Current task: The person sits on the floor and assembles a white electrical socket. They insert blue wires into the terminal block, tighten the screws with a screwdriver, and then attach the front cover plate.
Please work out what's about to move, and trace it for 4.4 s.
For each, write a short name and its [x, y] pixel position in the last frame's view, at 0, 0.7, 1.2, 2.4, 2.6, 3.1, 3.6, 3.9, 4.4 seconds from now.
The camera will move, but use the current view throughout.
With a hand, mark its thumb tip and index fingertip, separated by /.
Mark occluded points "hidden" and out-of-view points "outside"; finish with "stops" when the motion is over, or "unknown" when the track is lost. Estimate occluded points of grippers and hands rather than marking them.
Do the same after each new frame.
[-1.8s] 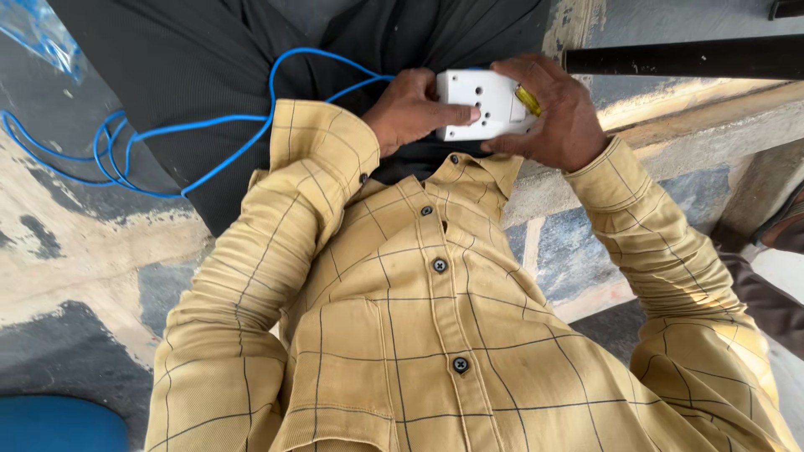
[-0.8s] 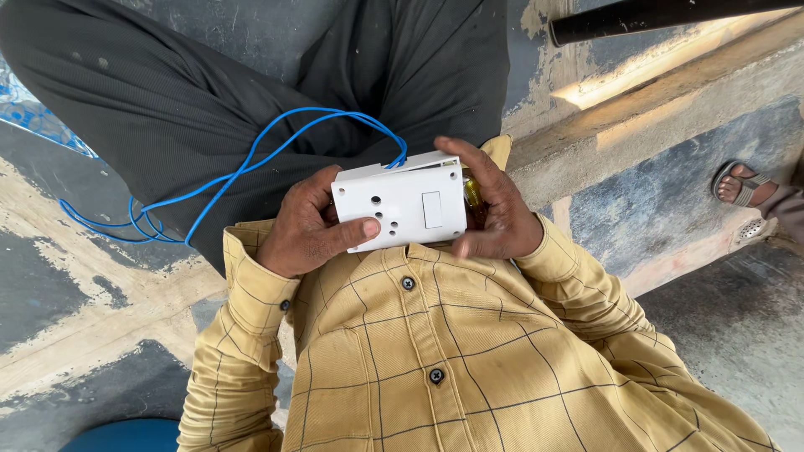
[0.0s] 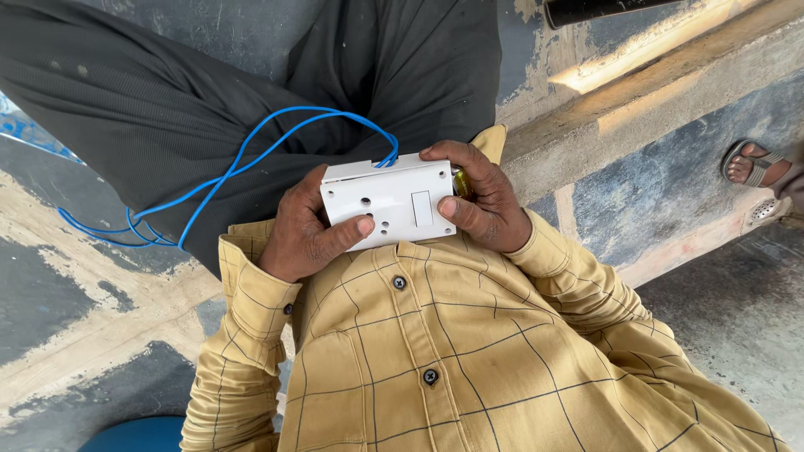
white electrical socket box: [388, 201] [415, 148] [450, 136] [478, 139] [475, 138] [472, 131] [470, 138] [474, 145] [466, 138]
yellow-handled screwdriver: [460, 183] [490, 129] [500, 121] stops
blue wires: [226, 176] [178, 199] [259, 145] [293, 130] [292, 131] [296, 131] [282, 137] stops
left hand: [374, 223]/[365, 184] [277, 139]/[280, 121] [460, 114]/[457, 104] [475, 118]/[482, 99] [476, 112]/[488, 99] [475, 152]/[495, 92] [471, 120]/[489, 100] [472, 112]/[489, 89] [481, 102]/[483, 94]
right hand: [444, 205]/[428, 158] [466, 156]/[458, 109] [477, 138]/[471, 95] [477, 136]/[476, 90] [475, 139]/[473, 93] [480, 137]/[477, 90] [471, 139]/[472, 94] stops

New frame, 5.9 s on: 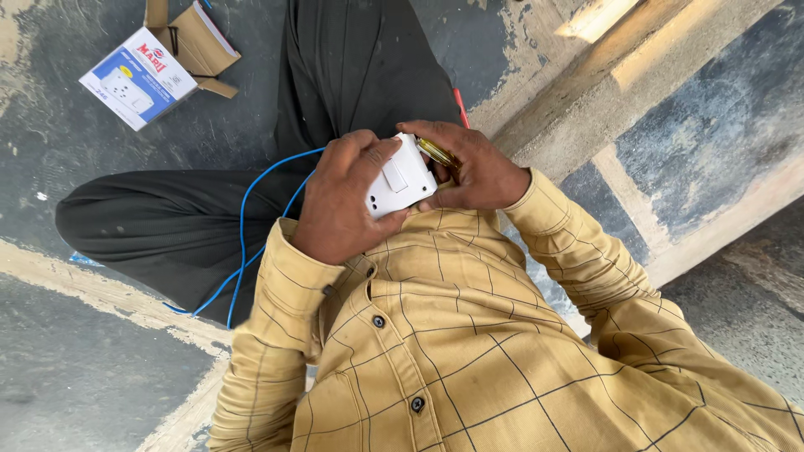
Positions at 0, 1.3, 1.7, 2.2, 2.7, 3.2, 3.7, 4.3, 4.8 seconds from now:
white electrical socket box: [400, 178] [377, 180] [404, 171] [422, 165] [428, 164] stops
yellow-handled screwdriver: [435, 151] [430, 146] [448, 143] [461, 149] [503, 117] [477, 142] [461, 132] [457, 129] [435, 137]
blue wires: [245, 241] [222, 294] [247, 245] [242, 255] [240, 259] stops
left hand: [401, 214]/[393, 141] [389, 230]/[369, 143] [406, 215]/[397, 136] [423, 207]/[421, 129] [428, 210]/[428, 128] [429, 208]/[415, 122] [429, 203]/[414, 124] [428, 199]/[415, 122] [425, 195]/[415, 122]
right hand: [423, 215]/[401, 124] [411, 219]/[385, 130] [434, 201]/[409, 124] [455, 188]/[436, 117] [481, 135]/[492, 106] [461, 148]/[505, 118] [450, 139]/[478, 107] [436, 137]/[462, 102] [430, 154]/[419, 113]

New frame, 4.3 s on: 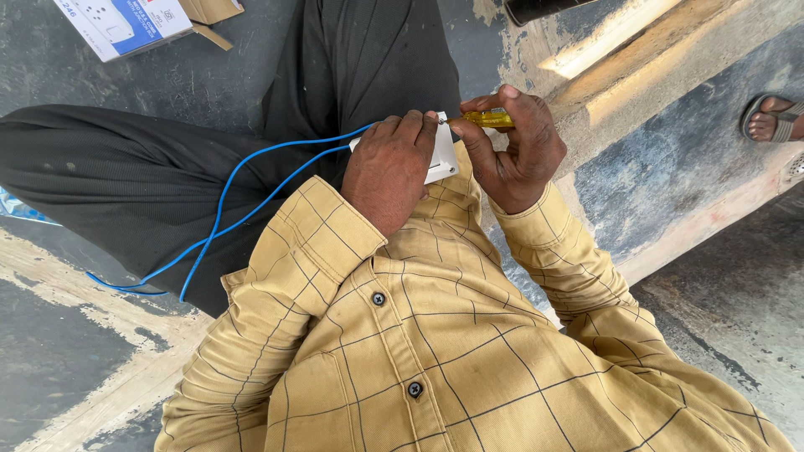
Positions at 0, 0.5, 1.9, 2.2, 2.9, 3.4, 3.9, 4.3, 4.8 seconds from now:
white electrical socket box: [436, 153] [435, 153] [435, 150] [434, 151] [434, 149] [434, 148] [433, 153] [426, 149] [427, 138]
yellow-handled screwdriver: [485, 119] [464, 123] [460, 118] [455, 117] [455, 118] [457, 118] [457, 120] [455, 106] [452, 87]
blue wires: [217, 229] [217, 229] [209, 229] [210, 230] [211, 229] [210, 228] [210, 228] [268, 167] [287, 160]
left hand: [424, 191]/[428, 113] [424, 187]/[430, 112] [421, 191]/[424, 113] [422, 192]/[423, 114] [421, 192]/[425, 109] [420, 192]/[423, 109] [418, 187]/[426, 115] [415, 186]/[429, 112] [419, 181]/[432, 91]
right hand: [455, 127]/[504, 91] [451, 140]/[459, 94] [450, 128]/[447, 87] [445, 124]/[450, 84] [452, 126]/[437, 85] [444, 130]/[440, 76] [438, 135]/[444, 64] [435, 132]/[435, 60] [438, 116]/[446, 35]

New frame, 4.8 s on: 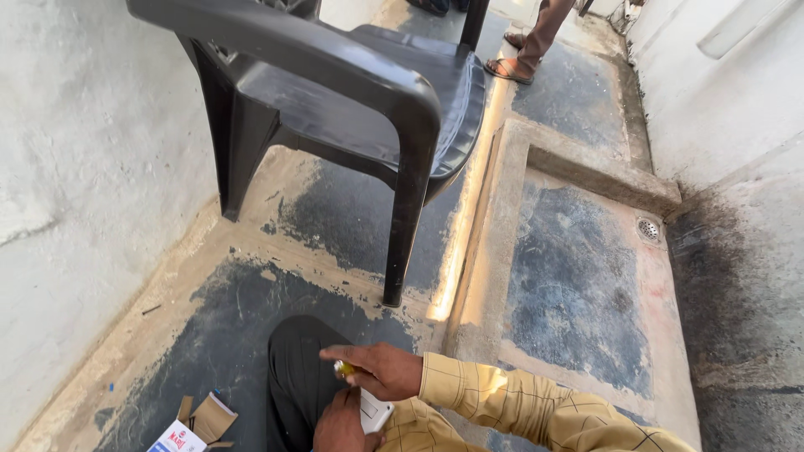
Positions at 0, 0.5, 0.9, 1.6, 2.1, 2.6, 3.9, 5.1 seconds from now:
white electrical socket box: [372, 408] [373, 408] [369, 414] [354, 436] [343, 444] [348, 436] [345, 442] [339, 441]
yellow-handled screwdriver: [343, 369] [366, 364] [381, 398] [371, 412] [352, 430] [360, 421] [379, 390] [369, 393]
left hand: [386, 441]/[358, 379] [388, 442]/[356, 378] [384, 442]/[352, 382] outside/[324, 424] [340, 445]/[323, 429] [341, 412]/[321, 399] outside/[287, 444] outside/[298, 451]
right hand: [347, 387]/[324, 351] [370, 379]/[351, 360] [389, 428]/[350, 386] [389, 436]/[352, 399] [373, 449]/[338, 414] [371, 445]/[340, 409] [362, 401]/[353, 403] [353, 407]/[348, 399]

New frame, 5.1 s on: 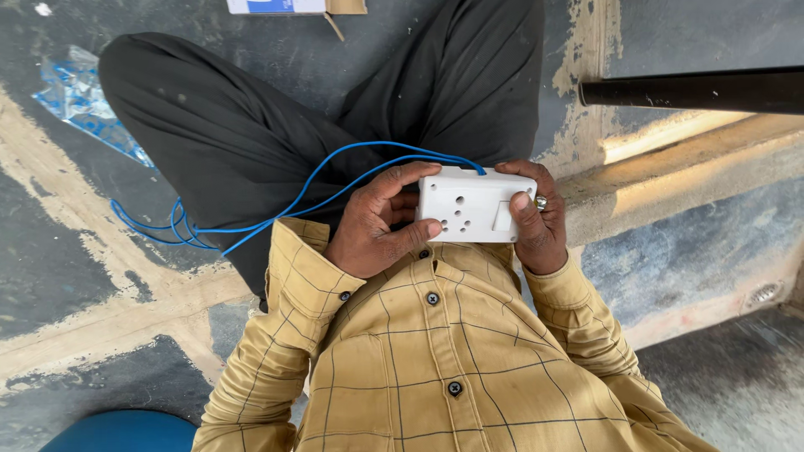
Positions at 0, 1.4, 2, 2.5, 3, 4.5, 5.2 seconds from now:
white electrical socket box: [475, 206] [483, 161] [484, 161] [483, 157] [466, 155] [483, 160] [491, 182]
yellow-handled screwdriver: [540, 202] [543, 156] [543, 154] [542, 150] [527, 151] [541, 155] [553, 177]
blue wires: [276, 220] [296, 194] [298, 193] [298, 187] [381, 130] [303, 187] [305, 197]
blue and white cardboard box: [295, 6] outside outside outside outside outside outside
left hand: [439, 231]/[438, 172] outside outside outside outside outside outside
right hand: [520, 199]/[505, 171] [504, 160]/[510, 134] [501, 159]/[508, 130] [494, 153]/[503, 122] [477, 157]/[492, 128] [493, 156]/[504, 123] [506, 181]/[519, 148]

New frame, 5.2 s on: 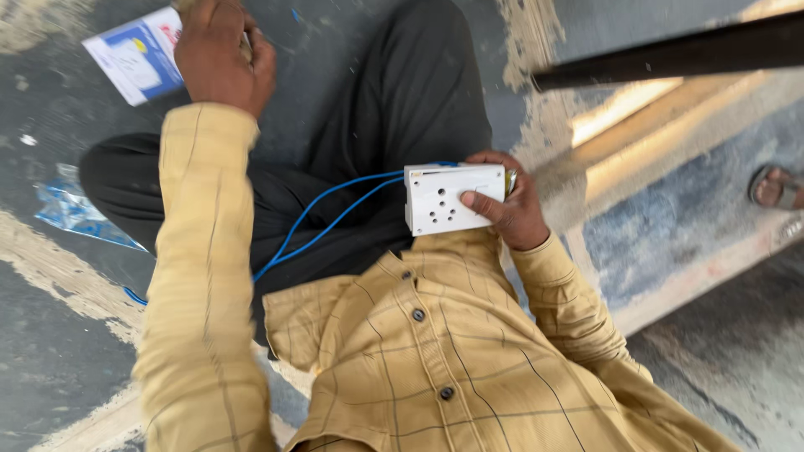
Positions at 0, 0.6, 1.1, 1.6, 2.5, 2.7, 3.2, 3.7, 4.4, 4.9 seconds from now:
yellow-handled screwdriver: [510, 181] [478, 221] [470, 214] [466, 212] [458, 210] [456, 210] [458, 211] [476, 207] [499, 197] [495, 199]
blue wires: [283, 255] [311, 219] [306, 218] [312, 212] [319, 206] [321, 203] [316, 209] [299, 218] [291, 222] [290, 223]
left hand: [265, 39]/[258, 33] [411, 184]/[413, 181] [414, 186]/[415, 182] [413, 189]/[415, 185] [429, 175]/[431, 172] [431, 176]/[434, 172] [425, 185]/[428, 163] [440, 232]/[434, 154] [451, 241]/[440, 158] [452, 240]/[439, 158]
right hand: [465, 196]/[473, 159] [455, 217]/[466, 177] [444, 237]/[454, 168] [445, 237]/[458, 164] [443, 235]/[453, 164] [443, 235]/[453, 165] [446, 235]/[454, 165] [447, 235]/[447, 170] [473, 247]/[468, 169] [463, 248]/[462, 169]

